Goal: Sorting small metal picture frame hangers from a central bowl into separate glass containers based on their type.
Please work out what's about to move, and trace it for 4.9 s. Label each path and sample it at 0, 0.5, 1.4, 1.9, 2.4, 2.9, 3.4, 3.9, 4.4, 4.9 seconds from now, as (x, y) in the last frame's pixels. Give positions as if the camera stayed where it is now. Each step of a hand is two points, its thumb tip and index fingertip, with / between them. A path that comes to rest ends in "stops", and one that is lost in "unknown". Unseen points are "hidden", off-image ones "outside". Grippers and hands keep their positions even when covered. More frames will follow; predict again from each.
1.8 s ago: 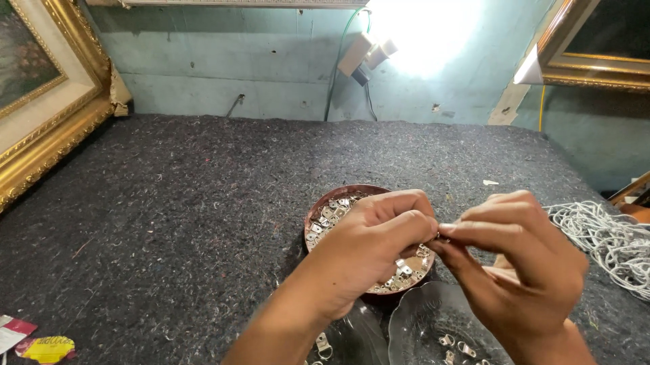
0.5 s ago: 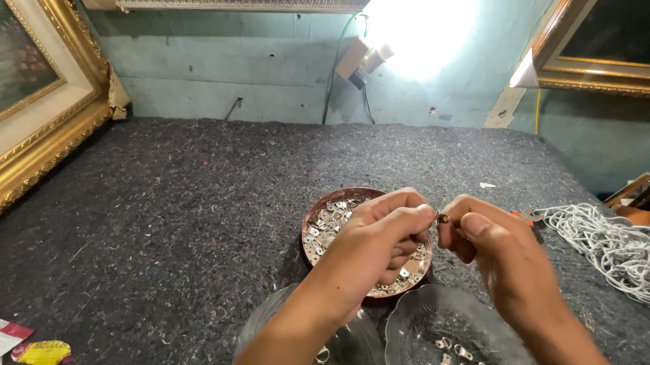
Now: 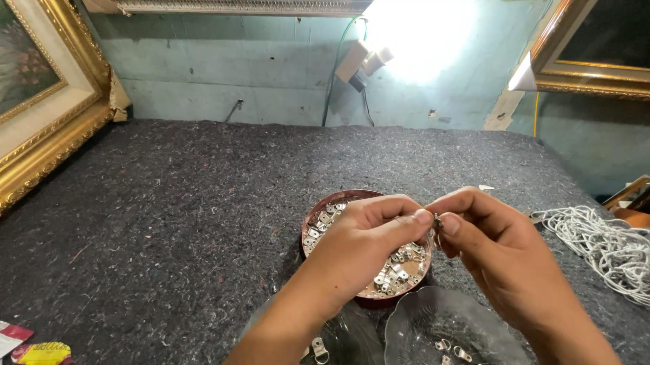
small metal picture hanger: (437, 224) (439, 229) (443, 239) (439, 255) (432, 249) (434, 253) (449, 245) (430, 245) (439, 225) (455, 227)
left hand: (429, 212)/(427, 243) (429, 218)/(410, 248) (436, 230)/(415, 259) (436, 247)/(408, 280) (424, 257)/(409, 284) (446, 278)/(409, 287) (437, 261)/(408, 294) (431, 261)/(421, 291) (436, 240)/(436, 231) (448, 240)/(460, 240)
right hand: (444, 219)/(425, 220) (452, 223)/(431, 232) (454, 242)/(444, 241) (441, 257)/(438, 271) (440, 257)/(425, 234) (437, 260)/(441, 242) (442, 259)/(448, 251) (442, 240)/(421, 235) (451, 226)/(438, 236) (460, 226)/(459, 242)

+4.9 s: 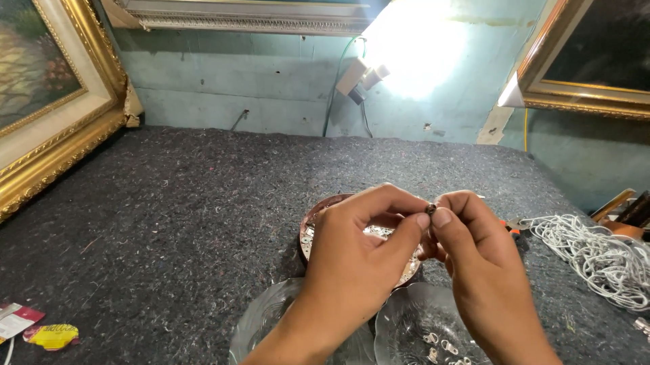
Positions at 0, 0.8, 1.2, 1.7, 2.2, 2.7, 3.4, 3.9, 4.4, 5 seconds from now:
small metal picture hanger: (431, 210) (412, 213) (408, 212) (405, 215) (405, 222) (399, 239) (413, 233) (414, 222) (417, 228) (430, 235)
left hand: (421, 217)/(432, 217) (409, 208)/(408, 224) (408, 204)/(408, 228) (404, 212)/(394, 233) (403, 218)/(394, 226) (394, 233)/(383, 235) (407, 228)/(388, 233) (406, 218)/(410, 220) (421, 247)/(418, 222) (428, 238)/(428, 230)
right hand: (437, 212)/(436, 227) (406, 225)/(414, 204) (406, 224)/(413, 205) (404, 225)/(414, 217) (408, 234)/(410, 231) (400, 251)/(405, 240) (404, 245)/(424, 231) (419, 232)/(421, 228) (421, 240)/(423, 231) (431, 240)/(435, 238)

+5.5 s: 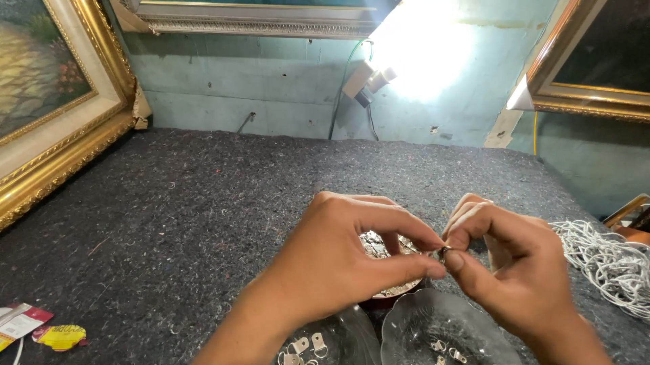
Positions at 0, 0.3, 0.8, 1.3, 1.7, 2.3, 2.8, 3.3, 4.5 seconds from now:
small metal picture hanger: (443, 250) (436, 254) (416, 250) (412, 241) (428, 249) (428, 247) (428, 246) (412, 249) (419, 240)
left hand: (444, 272)/(441, 250) (429, 265)/(435, 255) (415, 247)/(410, 259) (408, 230)/(389, 254) (421, 233)/(404, 247) (428, 241)/(406, 248) (425, 237)/(398, 243) (407, 235)/(400, 255) (412, 223)/(413, 236)
right hand: (443, 252)/(454, 255) (438, 258)/(445, 258) (417, 260)/(423, 242) (412, 247)/(418, 238) (427, 241)/(447, 256) (429, 239)/(445, 256) (427, 254)/(440, 246) (413, 260)/(420, 247) (415, 257)/(421, 235)

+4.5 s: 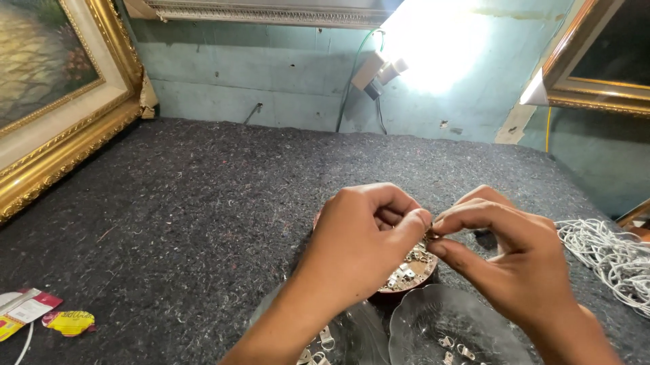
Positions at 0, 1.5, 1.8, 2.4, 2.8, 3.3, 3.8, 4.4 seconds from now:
small metal picture hanger: (432, 233) (447, 221) (444, 221) (448, 216) (449, 218) (449, 209) (449, 200) (434, 199)
left hand: (425, 215)/(426, 229) (437, 215)/(444, 224) (436, 214)/(444, 224) (450, 223)/(450, 223) (446, 213)/(450, 220) (445, 212)/(448, 211) (446, 207)/(445, 204) (426, 194)/(427, 200)
right hand: (427, 250)/(434, 228) (447, 234)/(443, 231) (449, 224)/(442, 220) (452, 223)/(448, 220) (452, 224)/(449, 225) (452, 218)/(449, 216) (456, 205)/(449, 209) (445, 209)/(432, 208)

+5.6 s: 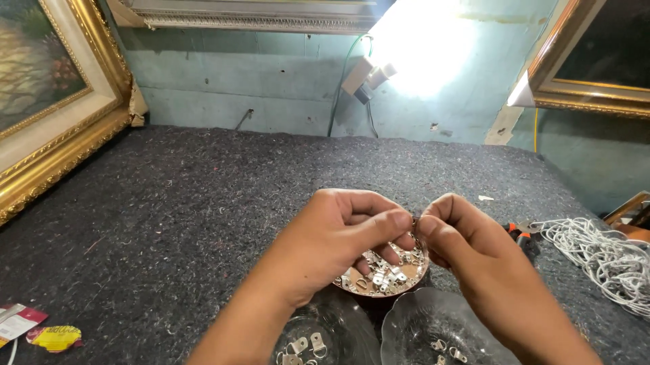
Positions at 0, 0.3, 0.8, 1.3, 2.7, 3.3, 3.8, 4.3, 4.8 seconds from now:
small metal picture hanger: (415, 222) (413, 223) (417, 223) (410, 224) (434, 240) (435, 233) (448, 248) (443, 228) (436, 225)
left hand: (408, 219)/(412, 228) (406, 216)/(405, 229) (405, 214)/(410, 229) (403, 217)/(402, 231) (430, 230)/(435, 231) (428, 225)/(431, 229) (440, 243)/(441, 244) (432, 227)/(430, 229) (428, 225)/(428, 229)
right hand: (424, 218)/(424, 242) (423, 220)/(417, 238) (428, 219)/(427, 243) (435, 207)/(411, 238) (433, 259)/(431, 238) (435, 240)/(441, 236) (446, 257)/(461, 262) (438, 232)/(452, 237) (435, 232)/(455, 212)

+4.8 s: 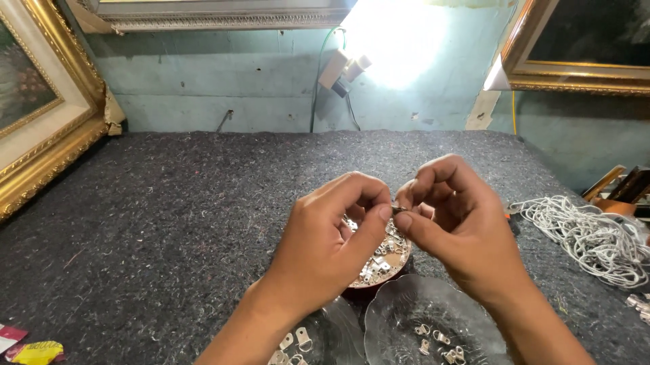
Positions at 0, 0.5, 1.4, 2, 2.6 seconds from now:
small metal picture hanger: (397, 210) (401, 209) (401, 205) (395, 213) (396, 226)
left hand: (387, 210)/(387, 214) (394, 210)/(397, 210) (367, 188)/(382, 201) (389, 214)/(387, 223) (387, 224)/(390, 230)
right hand: (398, 217)/(417, 196) (405, 215)/(452, 207) (402, 206)/(406, 222) (404, 223)/(389, 227) (431, 264)/(428, 242)

